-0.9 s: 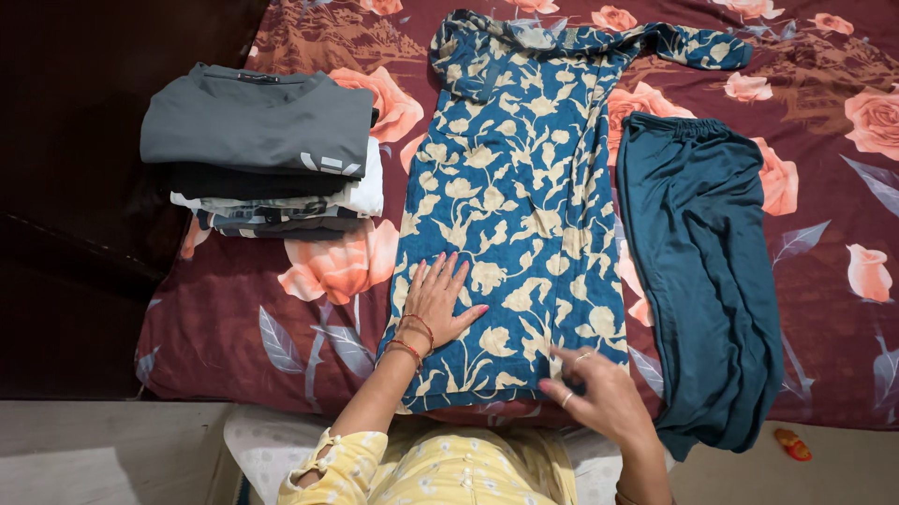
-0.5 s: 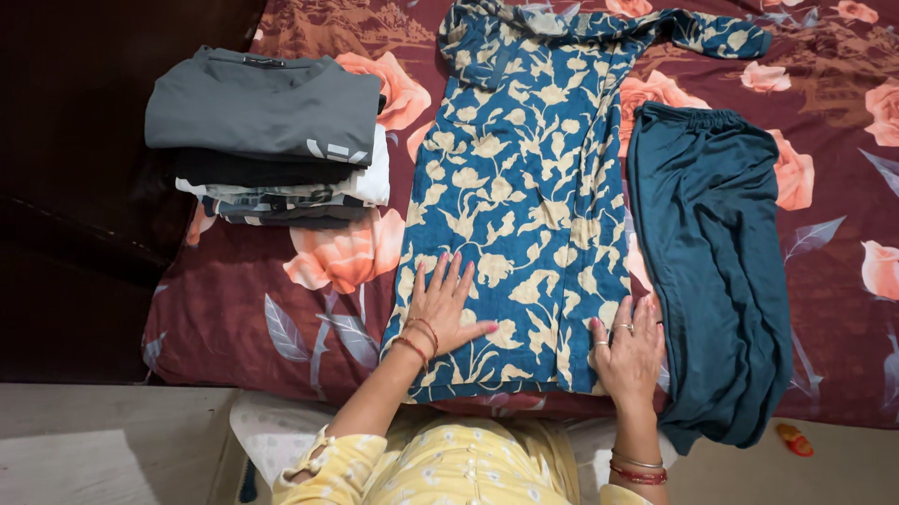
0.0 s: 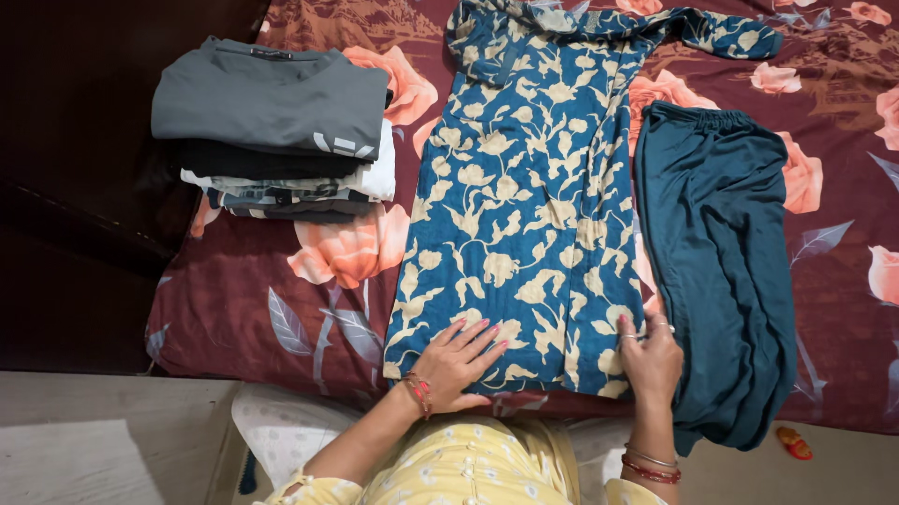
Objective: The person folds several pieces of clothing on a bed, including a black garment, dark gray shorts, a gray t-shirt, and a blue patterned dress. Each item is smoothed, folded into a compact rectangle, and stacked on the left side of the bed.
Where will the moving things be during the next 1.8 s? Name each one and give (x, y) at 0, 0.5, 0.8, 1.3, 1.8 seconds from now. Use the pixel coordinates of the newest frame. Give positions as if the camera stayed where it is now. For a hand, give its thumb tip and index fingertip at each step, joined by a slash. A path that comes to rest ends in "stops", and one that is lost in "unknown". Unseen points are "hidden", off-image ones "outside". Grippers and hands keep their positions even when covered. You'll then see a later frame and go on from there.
left hand: (487, 404)/(503, 341) (444, 397)/(444, 360) (434, 378)/(435, 369) (476, 340)/(465, 294) (511, 226)/(484, 179)
right hand: (621, 317)/(646, 311) (628, 333)/(651, 327) (623, 337)/(649, 329) (619, 312)/(661, 275) (576, 280)/(603, 245)

